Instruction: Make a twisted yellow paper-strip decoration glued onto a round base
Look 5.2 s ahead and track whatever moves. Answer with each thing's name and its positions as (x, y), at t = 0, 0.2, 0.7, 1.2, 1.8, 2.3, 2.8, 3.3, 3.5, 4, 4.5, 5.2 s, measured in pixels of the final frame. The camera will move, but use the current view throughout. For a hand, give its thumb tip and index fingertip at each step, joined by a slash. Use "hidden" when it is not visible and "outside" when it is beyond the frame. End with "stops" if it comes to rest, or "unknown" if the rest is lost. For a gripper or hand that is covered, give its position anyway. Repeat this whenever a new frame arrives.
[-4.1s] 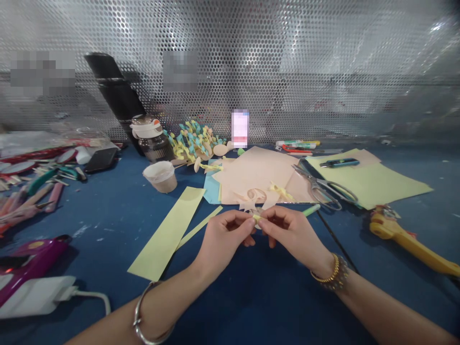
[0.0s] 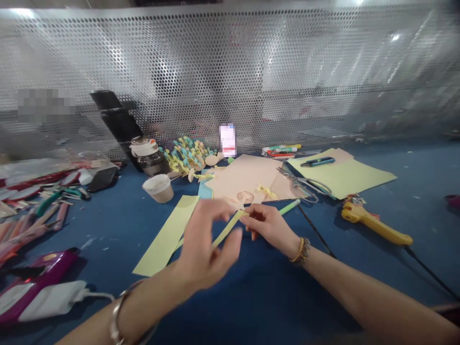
narrow yellow paper strip with folded end: (233, 221) (241, 214) (244, 214) (244, 215) (243, 215) (243, 213) (242, 212) (242, 213) stops
right hand: (242, 218)/(245, 224) (242, 217)/(244, 223) (241, 217)/(243, 222) (243, 218)/(245, 224) (244, 217)/(246, 224) (247, 207)/(250, 222) (245, 211)/(242, 215) (244, 213)/(246, 218) stops

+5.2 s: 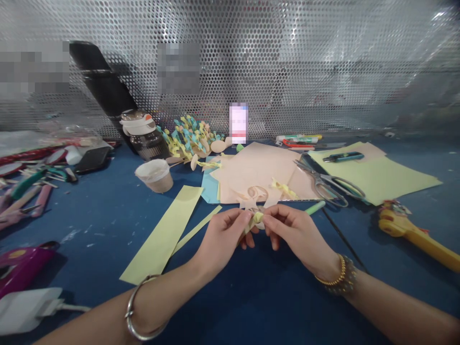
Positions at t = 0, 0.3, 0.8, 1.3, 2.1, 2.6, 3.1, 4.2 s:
narrow yellow paper strip with folded end: (256, 219) (259, 218) (249, 242) (252, 241) (268, 241) (268, 238) (266, 239) (248, 205)
left hand: (253, 211)/(257, 230) (256, 215)/(257, 223) (257, 216)/(257, 221) (255, 214)/(256, 223) (262, 220)/(260, 225) (254, 215)/(255, 224) (256, 216)/(258, 220) (254, 214)/(255, 223)

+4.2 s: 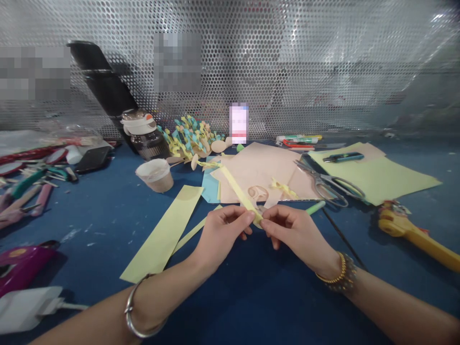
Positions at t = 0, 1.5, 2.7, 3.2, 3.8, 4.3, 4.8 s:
narrow yellow paper strip with folded end: (249, 205) (257, 213) (259, 223) (261, 222) (264, 224) (262, 223) (260, 219)
left hand: (254, 213)/(256, 223) (259, 220)/(259, 217) (257, 215)/(260, 219) (258, 215)/(266, 209) (260, 215)/(262, 216) (259, 216)/(258, 218) (257, 216)/(259, 221)

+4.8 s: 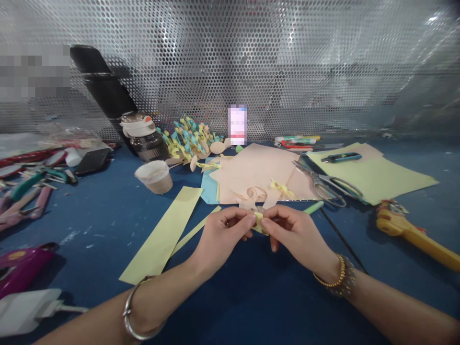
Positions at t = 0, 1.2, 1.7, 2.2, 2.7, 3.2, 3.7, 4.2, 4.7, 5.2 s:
narrow yellow paper strip with folded end: (259, 219) (256, 216) (261, 224) (265, 230) (253, 207) (252, 210) (253, 208) (258, 218) (260, 221) (261, 221)
left hand: (256, 217)/(257, 222) (252, 215)/(254, 222) (251, 212)/(253, 220) (253, 215)/(255, 220) (257, 220)/(258, 223) (254, 215)/(253, 224) (254, 218)/(257, 216) (256, 219)/(258, 216) (257, 217)/(256, 217) (258, 218)/(263, 211)
right hand: (260, 221)/(262, 227) (259, 222)/(258, 225) (261, 217)/(255, 217) (258, 223)/(256, 223) (259, 219)/(261, 225) (258, 221)/(259, 225) (260, 220)/(261, 224) (259, 221)/(259, 226) (260, 220)/(258, 220) (261, 215)/(263, 227)

